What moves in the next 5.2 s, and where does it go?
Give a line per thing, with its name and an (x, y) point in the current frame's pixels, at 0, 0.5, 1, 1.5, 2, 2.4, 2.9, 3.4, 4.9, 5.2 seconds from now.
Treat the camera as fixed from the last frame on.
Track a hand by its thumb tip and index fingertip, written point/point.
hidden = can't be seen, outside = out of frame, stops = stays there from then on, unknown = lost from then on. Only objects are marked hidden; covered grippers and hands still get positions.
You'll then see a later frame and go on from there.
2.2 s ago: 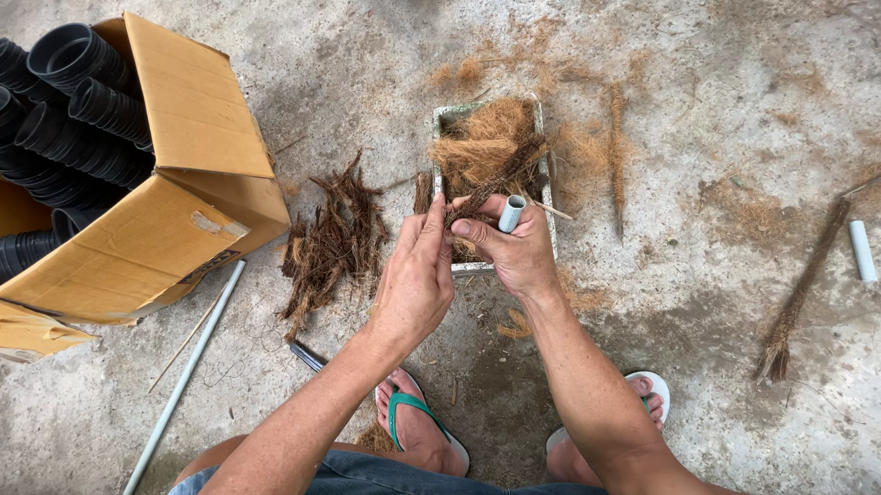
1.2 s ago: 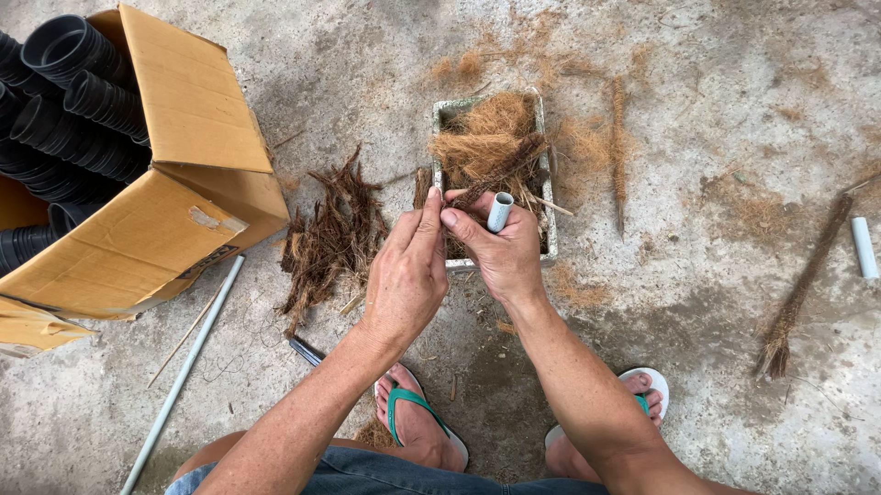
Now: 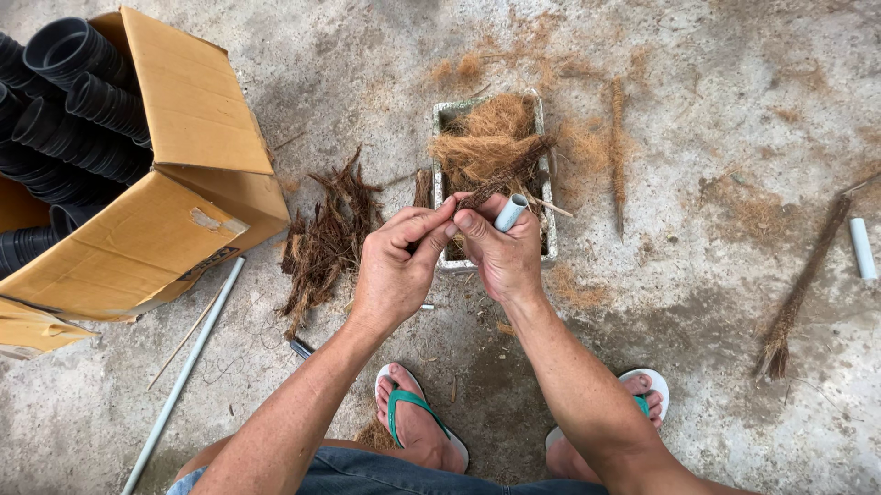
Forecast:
wooden stick wrapped in dark brown fiber: (468, 202) (450, 197) (407, 188) (440, 249) (432, 232) (389, 208) (438, 283) (409, 208) (398, 199) (400, 196)
short pale gray PVC pipe: (509, 213) (498, 213) (472, 243) (482, 271) (495, 228) (442, 283) (508, 232) (458, 248) (444, 269) (435, 276)
left hand: (452, 232)/(456, 206) (444, 220)/(439, 197) (406, 202)/(400, 183) (437, 263)/(440, 256) (434, 245)/(435, 234) (388, 218)/(380, 211) (437, 290)/(435, 284) (404, 220)/(394, 212) (394, 211)/(385, 205) (396, 209)/(394, 211)
right hand: (466, 217)/(466, 215) (482, 212)/(465, 186) (444, 247)/(461, 257) (450, 256)/(478, 261) (461, 238)/(476, 254) (419, 279)/(446, 282) (469, 248)/(502, 249) (428, 252)/(446, 267) (417, 267)/(439, 273) (412, 267)/(433, 274)

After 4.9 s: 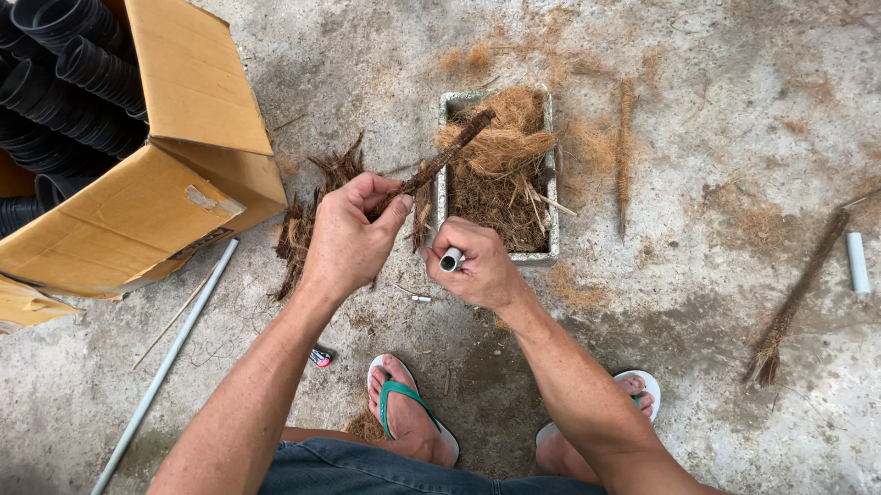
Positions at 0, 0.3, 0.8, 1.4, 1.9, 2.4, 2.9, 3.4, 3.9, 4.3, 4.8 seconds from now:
wooden stick wrapped in dark brown fiber: (409, 187) (411, 184) (441, 241) (446, 215) (436, 197) (444, 194) (460, 204) (473, 197) (489, 186) (496, 189) (520, 173)
short pale gray PVC pipe: (452, 260) (442, 267) (483, 253) (488, 217) (486, 245) (497, 221) (506, 211) (517, 204) (539, 194) (556, 188) (577, 183)
left hand: (404, 199)/(395, 192) (408, 197)/(403, 199) (427, 245)/(422, 250) (427, 232)/(431, 205) (417, 210)/(422, 210) (431, 210)/(428, 204) (429, 214)/(442, 211) (428, 235)/(425, 217) (419, 259)/(425, 220) (412, 255)/(420, 226) (395, 233)/(394, 226)
right hand: (424, 257)/(446, 264) (419, 257)/(441, 265) (455, 244)/(479, 252) (457, 228)/(466, 242) (447, 237)/(466, 253) (458, 229)/(471, 220) (461, 210)/(454, 216) (473, 204)/(464, 202) (498, 193)/(487, 193) (515, 184)/(503, 183) (538, 174)/(526, 174)

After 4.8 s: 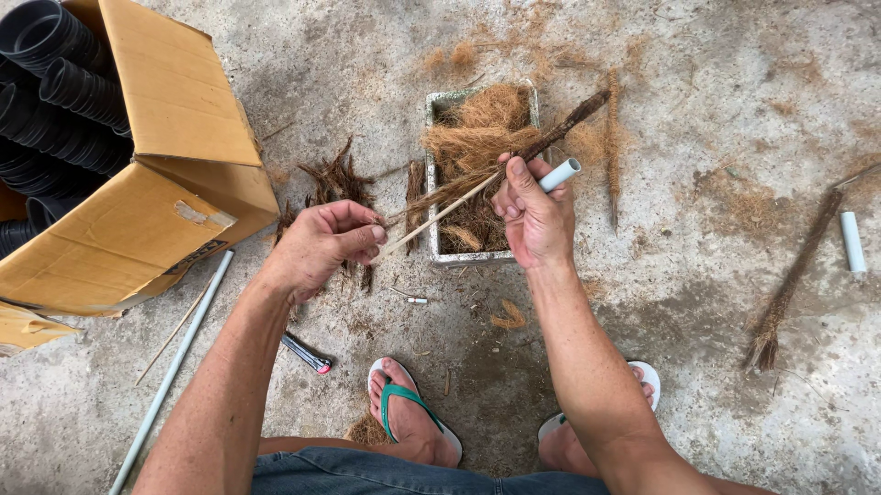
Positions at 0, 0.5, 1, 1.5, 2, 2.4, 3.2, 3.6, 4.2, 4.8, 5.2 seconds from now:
wooden stick wrapped in dark brown fiber: (501, 168) (519, 158) (459, 190) (457, 192) (449, 194) (447, 196) (395, 177) (376, 197) (443, 284) (380, 216) (432, 282)
short pale gray PVC pipe: (557, 175) (569, 170) (502, 201) (497, 204) (493, 204) (489, 210) (457, 241) (428, 311) (501, 201) (420, 299) (484, 213)
left hand: (381, 234)/(379, 227) (331, 196)/(335, 188) (432, 227)/(428, 215) (434, 217)/(422, 213) (432, 220)/(431, 221) (430, 220)/(428, 215) (384, 193)/(386, 196) (365, 207)/(363, 226) (443, 293)/(444, 296) (374, 222)/(372, 235) (426, 291)/(428, 294)
right hand: (518, 168)/(507, 168) (526, 160)/(519, 165) (458, 201)/(449, 197) (456, 203)/(443, 202) (451, 204)/(440, 206) (445, 212)/(442, 216) (428, 239)/(448, 256) (408, 279)/(432, 289) (464, 222)/(499, 225) (406, 274)/(417, 287) (455, 245)/(482, 241)

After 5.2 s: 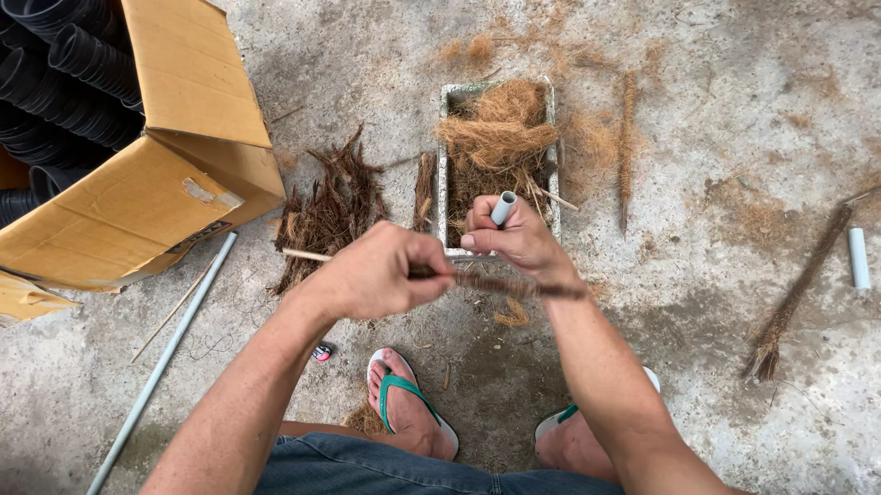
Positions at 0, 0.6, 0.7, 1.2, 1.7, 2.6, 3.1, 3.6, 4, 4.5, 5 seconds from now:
wooden stick wrapped in dark brown fiber: (447, 276) (412, 201) (410, 224) (442, 233) (418, 189) (439, 206) (448, 204) (463, 192) (466, 190) (465, 191) (432, 179)
short pale gray PVC pipe: (502, 209) (444, 278) (445, 284) (492, 215) (456, 256) (481, 203) (498, 209) (507, 205) (507, 207) (506, 210) (493, 220)
left hand: (440, 284)/(442, 288) (403, 215)/(402, 214) (408, 240)/(414, 244) (435, 244)/(433, 242) (406, 202)/(402, 199) (422, 218)/(418, 213) (423, 204)/(426, 203) (455, 231)/(447, 183) (444, 225)/(448, 180) (447, 217)/(446, 190) (424, 192)/(426, 189)
right hand: (470, 239)/(498, 237) (434, 264)/(445, 268) (442, 262)/(449, 265) (462, 235)/(465, 247) (427, 253)/(451, 261) (455, 222)/(463, 222) (457, 213)/(444, 203) (468, 205)/(463, 209) (463, 207)/(456, 206) (462, 208)/(453, 206) (463, 217)/(470, 239)

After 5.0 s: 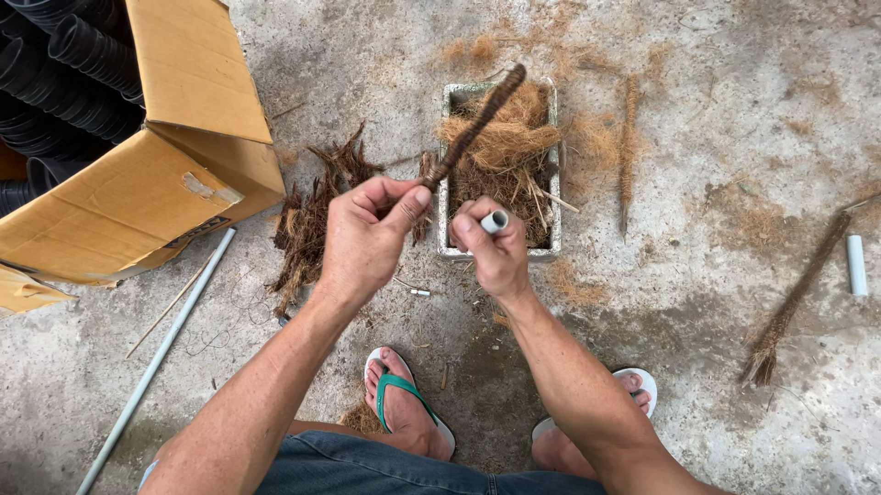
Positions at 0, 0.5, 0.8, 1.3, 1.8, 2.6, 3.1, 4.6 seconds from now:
wooden stick wrapped in dark brown fiber: (432, 182) (412, 218) (438, 290) (416, 194) (430, 261) (399, 183) (429, 296) (427, 205)
short pale gray PVC pipe: (493, 223) (446, 288) (500, 229) (466, 239) (459, 268) (440, 259) (485, 241) (463, 241)
left hand: (424, 195)/(426, 192) (397, 221)/(399, 227) (434, 294)/(436, 293) (410, 207)/(405, 190) (412, 264)/(414, 271) (394, 201)/(388, 201) (418, 299)/(419, 304) (414, 225)/(412, 215)
right hand: (463, 220)/(470, 242) (426, 262)/(448, 276) (463, 242)/(491, 244) (435, 239)/(455, 258) (444, 248)/(457, 265) (413, 263)/(439, 272) (452, 264)/(479, 262) (429, 241)/(447, 259)

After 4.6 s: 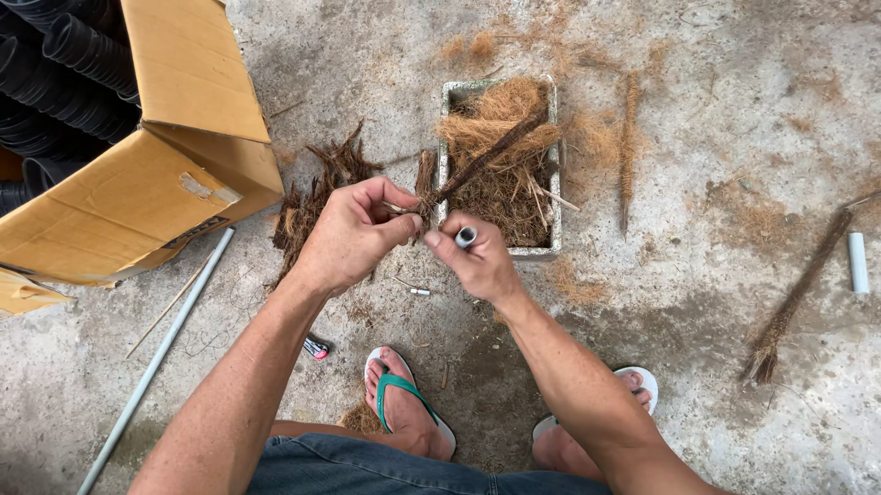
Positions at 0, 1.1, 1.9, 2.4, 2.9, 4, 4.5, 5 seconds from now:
wooden stick wrapped in dark brown fiber: (429, 202) (443, 222) (476, 200) (549, 155) (599, 157) (585, 155) (584, 159) (559, 159)
short pale gray PVC pipe: (465, 238) (480, 218) (502, 213) (564, 183) (616, 183) (607, 178) (598, 182) (571, 182)
left hand: (416, 222)/(415, 212) (430, 239)/(428, 230) (425, 201)/(444, 214) (346, 229)/(343, 225) (366, 238)/(356, 248) (344, 179)/(340, 176) (331, 208)/(330, 208) (336, 215)/(328, 218)
right hand: (431, 238)/(449, 256) (456, 235)/(444, 227) (466, 220)/(456, 210) (527, 182)/(518, 179) (582, 176)/(576, 170) (575, 171)/(567, 169) (570, 178)/(565, 175) (544, 178)/(540, 175)

